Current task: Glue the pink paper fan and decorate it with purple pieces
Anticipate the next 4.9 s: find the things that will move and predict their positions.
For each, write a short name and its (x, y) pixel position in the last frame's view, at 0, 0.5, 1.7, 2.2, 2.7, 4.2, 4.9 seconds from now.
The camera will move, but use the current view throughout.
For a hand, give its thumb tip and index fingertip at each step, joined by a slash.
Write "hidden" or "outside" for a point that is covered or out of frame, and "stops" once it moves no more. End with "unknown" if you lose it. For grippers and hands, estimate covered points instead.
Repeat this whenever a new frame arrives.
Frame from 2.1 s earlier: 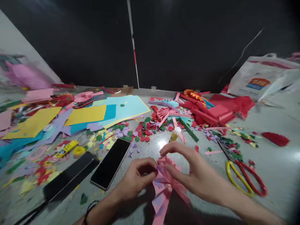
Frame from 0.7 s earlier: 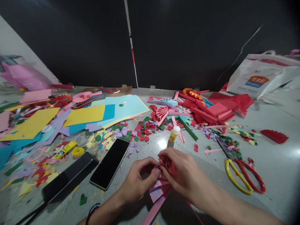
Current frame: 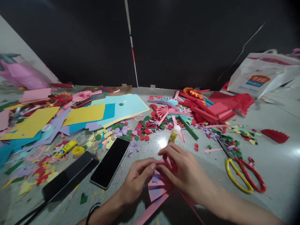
pink pleated paper fan: (163, 184) (162, 185) (168, 178) (168, 181) (167, 176) (171, 180) (171, 180)
left hand: (157, 164)/(164, 169) (160, 169)/(166, 170) (161, 171)/(163, 167) (160, 172)/(160, 176) (158, 166)/(155, 170) (136, 140)/(139, 136) (145, 146)/(143, 134)
right hand: (161, 165)/(159, 161) (162, 163)/(159, 162) (164, 164)/(160, 159) (170, 166)/(167, 164) (169, 162)/(166, 161) (168, 138)/(169, 137) (167, 143)/(170, 144)

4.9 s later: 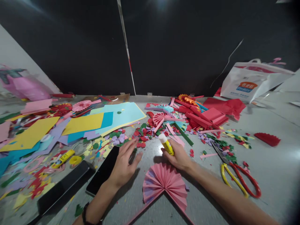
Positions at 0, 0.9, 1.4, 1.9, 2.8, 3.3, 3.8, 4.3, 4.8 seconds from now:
yellow glue stick: (166, 144) (162, 153) (161, 154) stops
left hand: (141, 153)/(140, 141) (139, 164)/(149, 146) (144, 174)/(151, 149) (145, 176)/(152, 152) (147, 159)/(151, 153) (147, 160)/(152, 152) (149, 166)/(154, 151) stops
right hand: (163, 150)/(166, 151) (161, 159)/(161, 155) (161, 161)/(161, 157) (164, 164)/(162, 159) stops

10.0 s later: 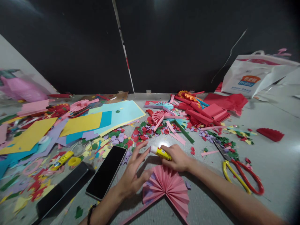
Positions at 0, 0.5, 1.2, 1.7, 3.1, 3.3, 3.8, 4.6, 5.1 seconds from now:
yellow glue stick: (161, 153) (161, 153) (161, 153) (160, 154) (161, 153) (161, 154) (161, 153) (168, 139) (158, 151)
small purple paper flower: hidden hidden hidden hidden (152, 150) (151, 150) (151, 149) (165, 135) (154, 152)
left hand: (151, 171)/(152, 149) (151, 171)/(153, 149) (150, 168)/(152, 148) (150, 169)/(152, 149) (151, 170)/(153, 150) (152, 169)/(153, 148) (152, 169)/(153, 149) (147, 163)/(152, 158) (148, 163)/(146, 163)
right hand: (162, 161)/(161, 156) (162, 160)/(161, 155) (162, 161)/(161, 155) (162, 161)/(161, 156) (162, 161)/(162, 156) (162, 161)/(161, 157) (162, 161)/(161, 156) (167, 143)/(166, 141) (162, 156)/(158, 151)

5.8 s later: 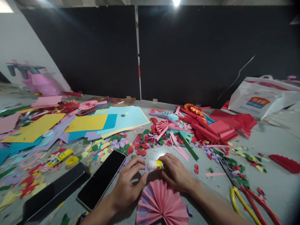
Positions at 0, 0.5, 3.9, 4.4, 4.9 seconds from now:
yellow glue stick: (156, 165) (167, 155) (170, 150) stops
small purple paper flower: (149, 166) (146, 162) hidden (150, 174) (155, 178)
left hand: (146, 172)/(149, 174) (143, 166)/(145, 169) unknown
right hand: (162, 170)/(158, 165) (167, 157)/(166, 151) unknown

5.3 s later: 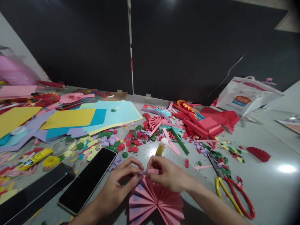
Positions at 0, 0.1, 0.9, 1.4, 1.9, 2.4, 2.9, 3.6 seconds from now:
pink pleated paper fan: (156, 200) (156, 200) (157, 205) (155, 204) (155, 203) (153, 205) (152, 197) (156, 194)
small purple paper flower: (144, 172) (144, 171) (145, 176) (145, 176) (143, 173) (143, 176) (141, 182) (145, 174)
left hand: (141, 174)/(145, 181) (141, 175)/(145, 180) (133, 183)/(147, 175) (132, 182)/(146, 173) (137, 172)/(143, 160) (148, 185)/(139, 189) (145, 183)/(140, 184) (145, 186)/(135, 191)
right hand: (149, 177)/(148, 174) (148, 176)/(148, 173) (148, 175)/(146, 175) (148, 172)/(147, 178) (148, 172)/(149, 177) (149, 174)/(148, 178) (145, 181)/(146, 184) (147, 174)/(149, 180)

